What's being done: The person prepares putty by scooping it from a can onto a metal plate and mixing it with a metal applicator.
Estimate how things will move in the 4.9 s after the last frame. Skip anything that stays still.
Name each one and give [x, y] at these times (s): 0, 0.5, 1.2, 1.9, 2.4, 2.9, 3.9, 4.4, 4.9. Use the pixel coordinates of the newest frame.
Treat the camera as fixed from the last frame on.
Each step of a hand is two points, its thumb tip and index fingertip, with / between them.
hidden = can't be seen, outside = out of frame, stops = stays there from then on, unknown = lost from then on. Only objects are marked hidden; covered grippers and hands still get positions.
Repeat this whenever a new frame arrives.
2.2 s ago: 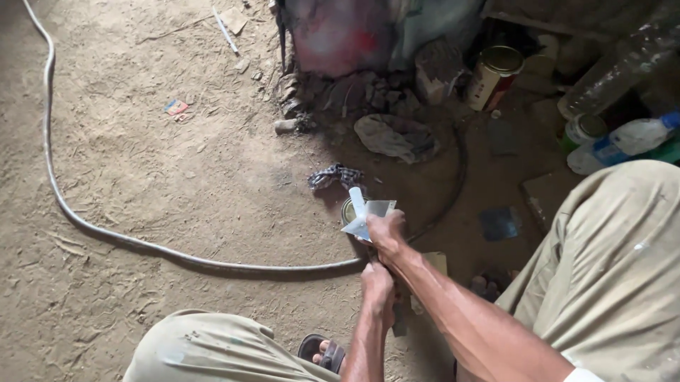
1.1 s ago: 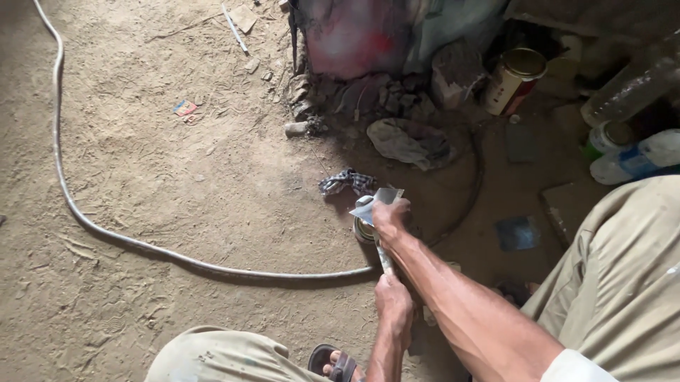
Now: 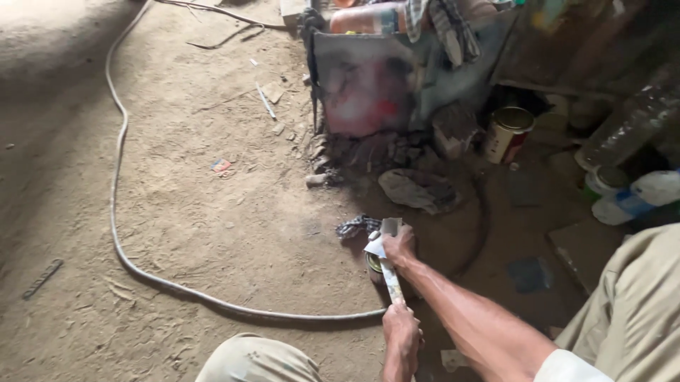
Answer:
square metal scraper plate: [385, 237] [380, 236] [415, 226] [396, 262] [392, 240] [390, 257] [428, 225] [406, 296] [400, 236]
long narrow metal applicator strip: [396, 298] [394, 298] [408, 309] [399, 315] [402, 312] [398, 317] [399, 308] stops
left hand: [397, 300]/[409, 312] [396, 300]/[409, 311] [400, 316]/[406, 322] [396, 313]/[412, 330] [399, 314]/[412, 329] [398, 316]/[414, 336] [390, 314]/[415, 324] [399, 321]/[411, 322] [392, 308]/[404, 320]
right hand: [381, 233]/[382, 236] [382, 234]/[386, 236] [379, 229]/[384, 232] [395, 266]/[391, 266] [385, 264]/[384, 264] [389, 259]/[388, 258] [421, 224]/[421, 226] [404, 291]/[400, 292] [395, 238]/[395, 239]

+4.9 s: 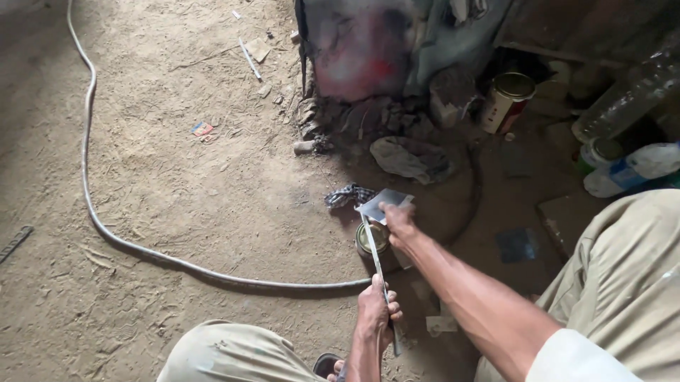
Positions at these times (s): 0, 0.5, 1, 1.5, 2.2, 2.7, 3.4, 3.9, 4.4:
square metal scraper plate: [385, 207] [377, 222] [406, 221] [394, 260] [391, 252] [389, 242] [385, 220] [393, 194] [389, 258]
left hand: [374, 277]/[386, 288] [371, 276]/[383, 287] [378, 274]/[389, 286] [391, 284]/[403, 287] [394, 288]/[403, 287] [388, 279]/[401, 286] [389, 277]/[401, 286] [392, 287]/[404, 297] [392, 294]/[398, 286]
right hand: [380, 209]/[380, 211] [374, 224]/[375, 219] [402, 217]/[403, 218] [392, 259]/[390, 263] [390, 250]/[390, 251] [386, 240]/[388, 241] [384, 216]/[390, 216] [394, 195]/[398, 196] [382, 254]/[382, 256]

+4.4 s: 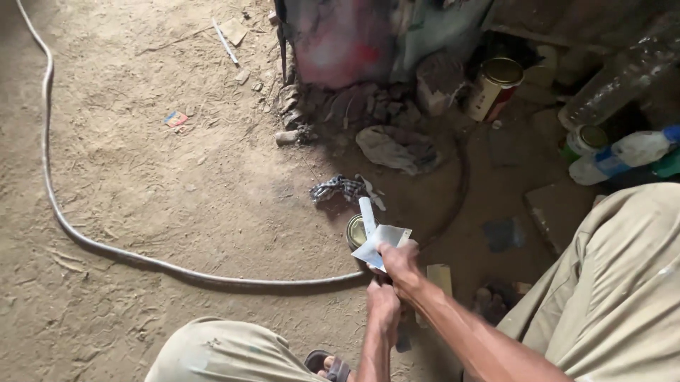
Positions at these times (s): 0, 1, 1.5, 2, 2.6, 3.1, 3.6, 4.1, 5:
square metal scraper plate: [381, 247] [373, 215] [395, 206] [381, 234] [375, 221] [394, 230] [377, 242] [373, 229] [379, 201]
long narrow metal applicator strip: [381, 273] [379, 269] [387, 279] [389, 281] [386, 278] [394, 284] [384, 292] [387, 290] [388, 284]
left hand: [384, 283]/[390, 274] [381, 273]/[393, 278] [388, 285]/[400, 296] [389, 277]/[405, 284] [399, 274]/[404, 280] [398, 283]/[409, 290] [383, 282]/[398, 287] [388, 278]/[398, 284] [391, 282]/[399, 288]
right hand: [374, 244]/[374, 245] [365, 217]/[361, 217] [390, 201]/[387, 202] [379, 231]/[377, 229] [373, 220]/[371, 219] [393, 222]/[389, 223] [373, 240]/[369, 240] [369, 229]/[368, 228] [380, 207]/[388, 210]

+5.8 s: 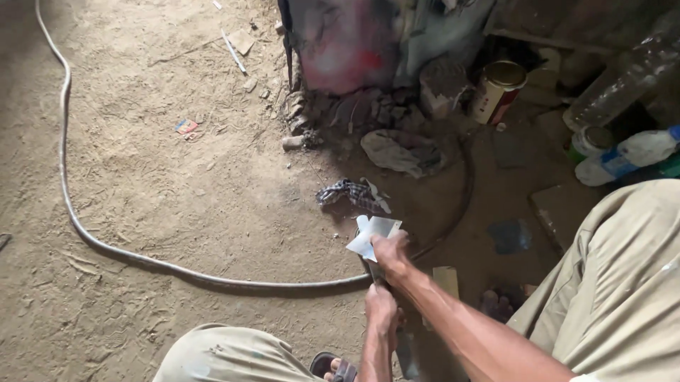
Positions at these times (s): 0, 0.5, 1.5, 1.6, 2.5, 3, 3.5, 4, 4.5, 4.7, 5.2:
square metal scraper plate: [373, 238] [367, 226] [410, 248] [398, 261] [458, 213] [418, 245] [477, 205] [446, 240] [457, 216] [421, 256] [476, 196]
long narrow metal applicator strip: [381, 289] [381, 289] [384, 273] [385, 274] [417, 273] [413, 262] [384, 247] [395, 236] [391, 246] [401, 251] [397, 255]
left hand: [377, 282]/[393, 288] [381, 279]/[397, 288] [382, 262]/[394, 271] [383, 259]/[395, 269] [414, 281]/[407, 276] [418, 263]/[417, 260] [406, 242]/[402, 258] [412, 241]/[417, 248] [393, 248]/[395, 257] [404, 251]/[408, 255] [412, 260]/[414, 255]
right hand: [368, 238]/[367, 241] [364, 223]/[362, 223] [410, 244]/[409, 221] [404, 266]/[395, 233] [454, 211]/[451, 204] [434, 248]/[425, 220] [478, 198]/[474, 195] [444, 247]/[434, 240] [466, 215]/[468, 210] [440, 252]/[431, 234] [479, 185]/[485, 181]

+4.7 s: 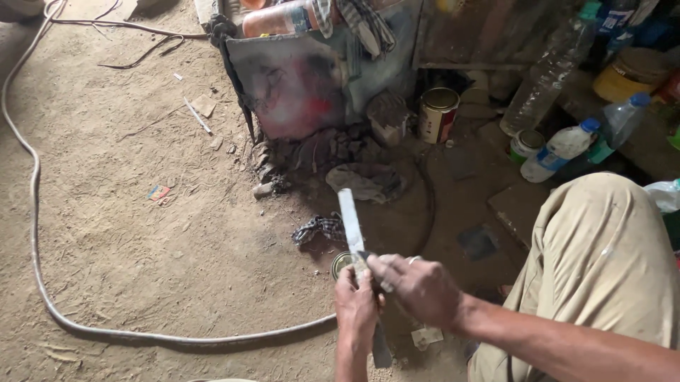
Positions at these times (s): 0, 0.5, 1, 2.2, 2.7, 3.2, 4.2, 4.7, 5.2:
square metal scraper plate: [376, 272] [421, 209] [386, 255] [353, 282] [349, 280] [350, 278] [359, 272] [351, 263] [342, 240]
long narrow metal applicator strip: [361, 272] [360, 276] [349, 286] [345, 288] [342, 288] [348, 288] [354, 295] [354, 293] [351, 289]
left hand: [364, 271]/[369, 274] [374, 278]/[376, 273] [350, 285]/[361, 289] [356, 298]/[363, 296] [361, 298]/[367, 298] [366, 298]/[368, 298] [357, 306]/[371, 314] [359, 302]/[373, 312] [357, 300]/[370, 311]
right hand: [392, 265]/[381, 251] [420, 199]/[425, 194] [388, 246]/[387, 249] [349, 279]/[348, 281] [348, 279]/[350, 284] [351, 278]/[350, 283] [357, 270]/[357, 272] [347, 261]/[348, 262] [335, 238]/[334, 243]

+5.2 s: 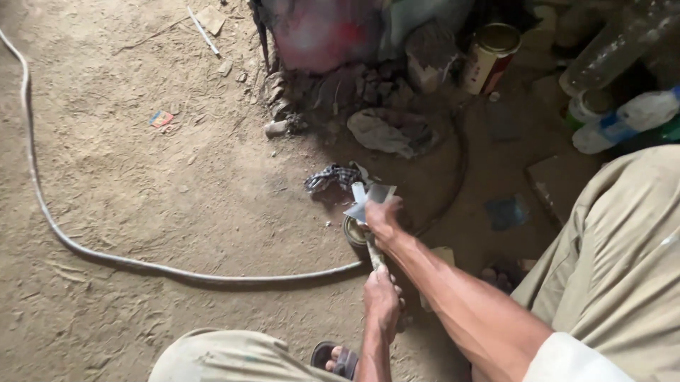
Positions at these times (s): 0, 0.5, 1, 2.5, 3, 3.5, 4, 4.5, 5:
square metal scraper plate: [371, 204] [381, 172] [405, 232] [375, 244] [377, 265] [372, 231] [439, 211] [410, 251] [392, 242]
long narrow metal applicator strip: [376, 258] [376, 261] [332, 231] [366, 265] [368, 268] [365, 246] [405, 256] [411, 251] [392, 242]
left hand: [382, 270]/[395, 284] [380, 274]/[392, 289] [363, 238]/[357, 245] [369, 281]/[371, 282] [367, 280]/[371, 289] [366, 263]/[369, 260] [409, 270]/[397, 259] [402, 267]/[415, 269] [385, 258]/[398, 273]
right hand: [364, 201]/[362, 206] [384, 166]/[380, 174] [406, 225]/[399, 220] [379, 245]/[372, 228] [387, 259]/[371, 242] [376, 242]/[370, 220] [445, 193]/[452, 187] [439, 231]/[425, 213] [402, 238]/[402, 213]

